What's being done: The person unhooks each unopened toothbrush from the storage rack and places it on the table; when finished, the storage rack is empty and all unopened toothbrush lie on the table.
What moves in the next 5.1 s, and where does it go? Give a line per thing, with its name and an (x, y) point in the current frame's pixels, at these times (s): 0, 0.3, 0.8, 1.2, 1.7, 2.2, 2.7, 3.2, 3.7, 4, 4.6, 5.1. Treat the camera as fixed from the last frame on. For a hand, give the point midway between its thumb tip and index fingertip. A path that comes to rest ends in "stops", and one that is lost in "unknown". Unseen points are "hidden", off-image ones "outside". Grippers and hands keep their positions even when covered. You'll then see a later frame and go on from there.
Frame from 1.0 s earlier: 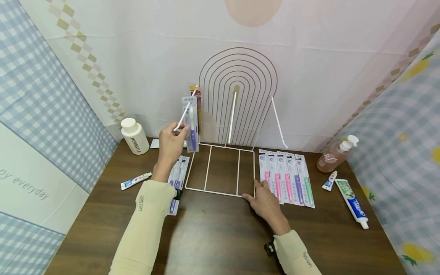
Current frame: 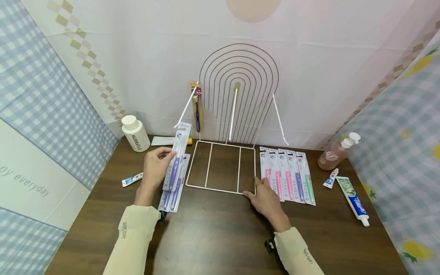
purple toothbrush in white pack: (177, 157) (166, 176) (162, 181) (162, 181) (162, 181) (162, 182) (163, 183) hidden hidden hidden hidden hidden
blue toothbrush in yellow pack: (197, 108) (197, 108) (197, 108) (197, 108) (197, 108) (197, 108) (197, 108) (197, 108) (197, 108) (197, 109) (198, 112) (202, 123)
left hand: (177, 151) (167, 164) (164, 171) (164, 171) (164, 173) (163, 175) (164, 169) (181, 132) (192, 112) (196, 111) (197, 114) (201, 124)

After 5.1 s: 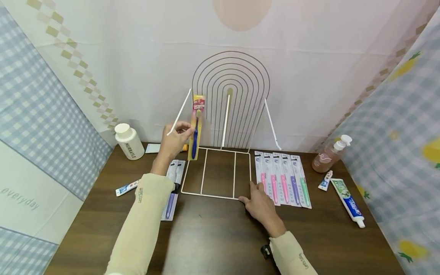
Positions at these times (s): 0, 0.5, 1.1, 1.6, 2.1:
blue toothbrush in yellow pack: (196, 128) (165, 170) (150, 188) stops
left hand: (195, 130) (165, 165) (151, 182) (149, 183) (148, 184)

